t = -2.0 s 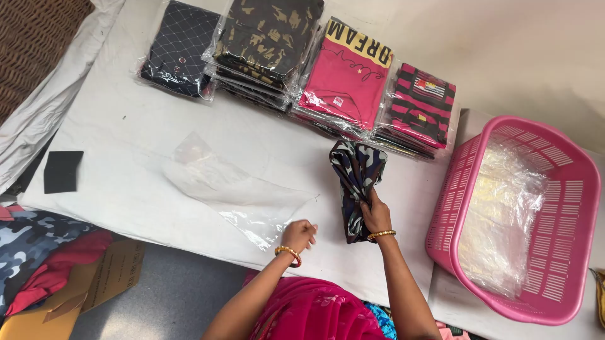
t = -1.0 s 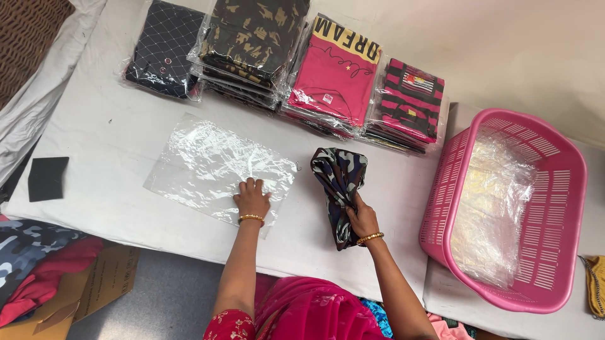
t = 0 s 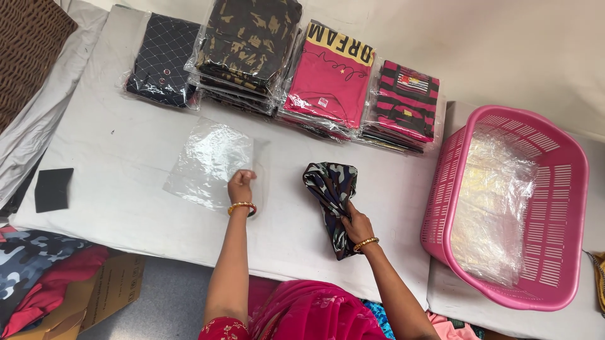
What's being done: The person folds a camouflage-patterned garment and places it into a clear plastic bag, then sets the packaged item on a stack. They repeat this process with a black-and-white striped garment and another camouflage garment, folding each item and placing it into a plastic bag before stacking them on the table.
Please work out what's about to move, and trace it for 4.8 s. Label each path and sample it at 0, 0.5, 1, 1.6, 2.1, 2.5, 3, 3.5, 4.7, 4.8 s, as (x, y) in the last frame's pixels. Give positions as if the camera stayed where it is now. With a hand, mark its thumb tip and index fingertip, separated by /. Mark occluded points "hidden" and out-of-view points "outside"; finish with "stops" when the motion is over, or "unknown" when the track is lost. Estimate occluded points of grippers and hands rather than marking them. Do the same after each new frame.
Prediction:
blue-grey camouflage garment: (333, 204) (333, 205) (356, 194) (336, 203) (322, 222) (314, 217) (303, 214) (291, 198) (296, 194) (298, 200)
large clear plastic bag: (217, 165) (203, 173) (256, 178) (248, 174) (246, 178) (262, 176) (276, 184) (272, 178) (293, 189) (296, 193)
left hand: (249, 172)/(252, 176) (210, 198)/(210, 198) (311, 229)/(313, 224) (283, 215)/(289, 207) (271, 202)/(291, 180) (288, 206)/(310, 184) (296, 216)/(321, 195) (300, 217)/(322, 197) (309, 220)/(314, 200) (298, 219)/(269, 188)
right hand: (343, 216)/(347, 198) (343, 218)/(347, 200) (362, 207)/(369, 190) (348, 219)/(352, 199) (334, 232)/(323, 215) (329, 228)/(319, 203) (313, 221)/(311, 202) (306, 220)/(305, 207) (301, 203)/(300, 190) (300, 205)/(300, 189)

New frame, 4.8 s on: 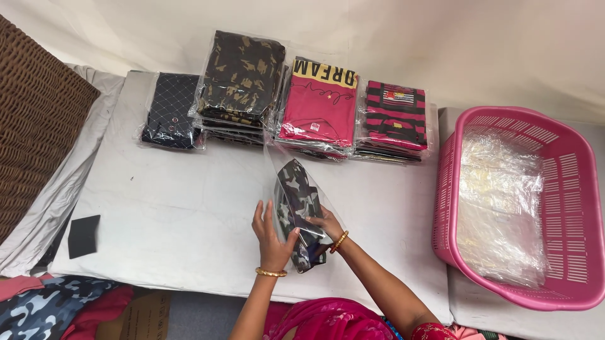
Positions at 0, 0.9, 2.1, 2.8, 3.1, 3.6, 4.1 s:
blue-grey camouflage garment: (302, 212) (288, 212) (291, 212) (295, 213) (289, 209) (284, 205) (282, 209)
large clear plastic bag: (299, 206) (282, 208) (285, 209) (291, 209) (287, 209) (287, 209) (287, 215)
left hand: (299, 228)/(269, 202) (278, 251)/(292, 248) (302, 261)/(292, 251) (306, 279)/(295, 255) (309, 273)/(309, 269) (308, 270)/(311, 278) (306, 276)/(309, 283)
right hand: (307, 218)/(305, 204) (293, 259)/(281, 229) (282, 203)/(281, 178) (319, 262)/(302, 239) (313, 259)/(292, 236) (313, 238)/(288, 234) (311, 246)/(293, 242)

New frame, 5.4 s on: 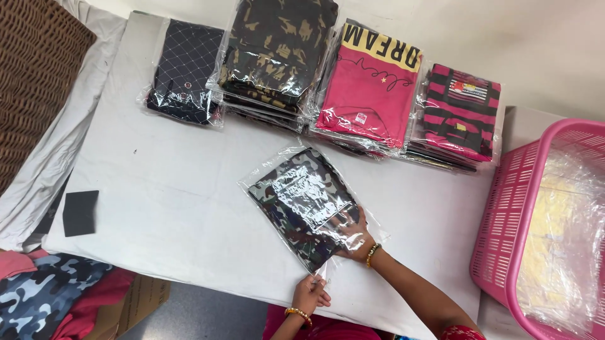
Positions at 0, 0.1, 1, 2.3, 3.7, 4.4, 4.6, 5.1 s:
blue-grey camouflage garment: (305, 208) (303, 205) (292, 209) (295, 196) (298, 204) (301, 212) (301, 211) (299, 207)
left hand: (324, 280)/(324, 281) (322, 278)/(323, 279) (314, 294)/(315, 298) (331, 206)/(325, 178) (297, 261)/(286, 255) (302, 279)/(301, 277) (302, 278)/(300, 276) (289, 253)/(285, 260)
right hand: (331, 255)/(320, 230) (326, 249)/(315, 227) (324, 247)/(309, 228) (351, 206)/(357, 189) (365, 226)/(362, 216) (367, 239)/(365, 234) (364, 228)/(367, 229) (363, 223)/(365, 219)

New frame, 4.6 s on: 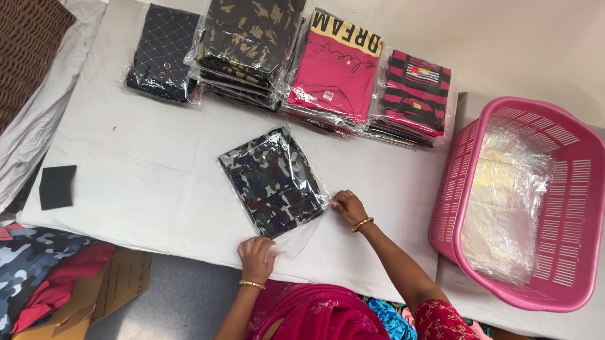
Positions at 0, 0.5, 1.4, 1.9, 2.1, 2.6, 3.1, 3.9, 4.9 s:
blue-grey camouflage garment: (271, 182) (270, 180) (247, 151) (248, 167) (247, 169) (185, 135) (248, 26) (243, 22) (243, 22)
large clear plastic bag: (274, 188) (270, 180) (246, 151) (248, 169) (247, 171) (185, 135) (247, 28) (242, 25) (242, 25)
left hand: (274, 248)/(272, 247) (261, 227)/(258, 234) (237, 207)/(248, 200) (254, 205)/(249, 204) (248, 208)/(242, 205) (182, 185)/(163, 169) (217, 40)/(196, 8) (184, 42)/(164, 27) (300, 229)/(304, 223)
right hand: (332, 203)/(335, 203) (331, 197)/(333, 193) (283, 161)/(282, 153) (290, 185)/(288, 185) (302, 165)/(298, 169) (231, 163)/(233, 153) (279, 70)/(284, 66) (281, 104)/(292, 90) (446, 218)/(465, 207)

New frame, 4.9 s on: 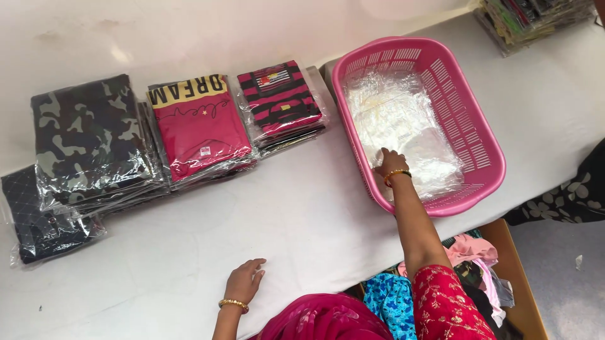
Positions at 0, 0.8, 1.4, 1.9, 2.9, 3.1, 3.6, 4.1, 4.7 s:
small clear plastic bag: (411, 161) (327, 167) (306, 210) (291, 198) (327, 179) (316, 175) (307, 178) (305, 180) (325, 178)
black-and-white striped garment: hidden hidden hidden hidden outside outside outside outside (296, 268)
left hand: (263, 271)/(264, 262) (262, 264)/(265, 259) (285, 260)/(278, 248) (289, 269)/(287, 262) outside outside outside outside (168, 287)/(170, 263)
right hand: (375, 171)/(383, 151) (360, 158)/(358, 165) (332, 175)/(329, 178) (288, 234)/(283, 208) (360, 201)/(356, 185) (344, 192)/(339, 172) (331, 189)/(323, 175) (320, 196)/(311, 182) (306, 216)/(304, 207)

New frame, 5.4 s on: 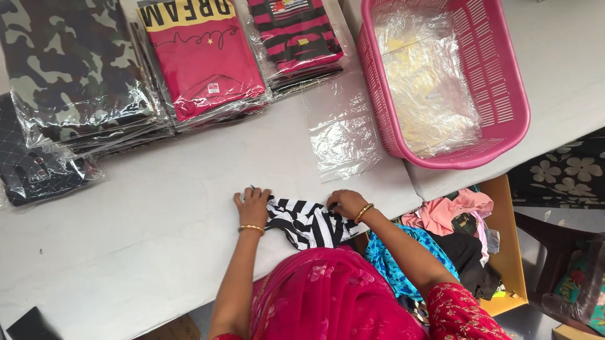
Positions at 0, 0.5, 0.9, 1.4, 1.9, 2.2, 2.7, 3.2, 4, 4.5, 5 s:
black-and-white striped garment: (307, 223) (284, 139) (277, 156) (272, 167) (261, 195) (254, 215) (273, 189) (261, 165) (260, 170) (257, 154) (258, 153)
left hand: (262, 203)/(268, 193) (186, 174)/(181, 174) (238, 219)/(236, 214) (237, 202)/(234, 205) (242, 210)/(239, 208) (170, 246)/(172, 238) (181, 150)/(178, 143) (217, 208)/(191, 204) (215, 226)/(193, 210) (197, 179)/(192, 167) (207, 186)/(199, 185)
right hand: (334, 213)/(325, 203) (373, 122)/(377, 116) (325, 168)/(319, 163) (268, 190)/(279, 160) (271, 167)/(274, 159) (342, 158)/(333, 156) (318, 131)/(319, 130) (314, 208)/(312, 195) (320, 207)/(314, 193) (319, 168)/(320, 163) (319, 172)/(322, 153)

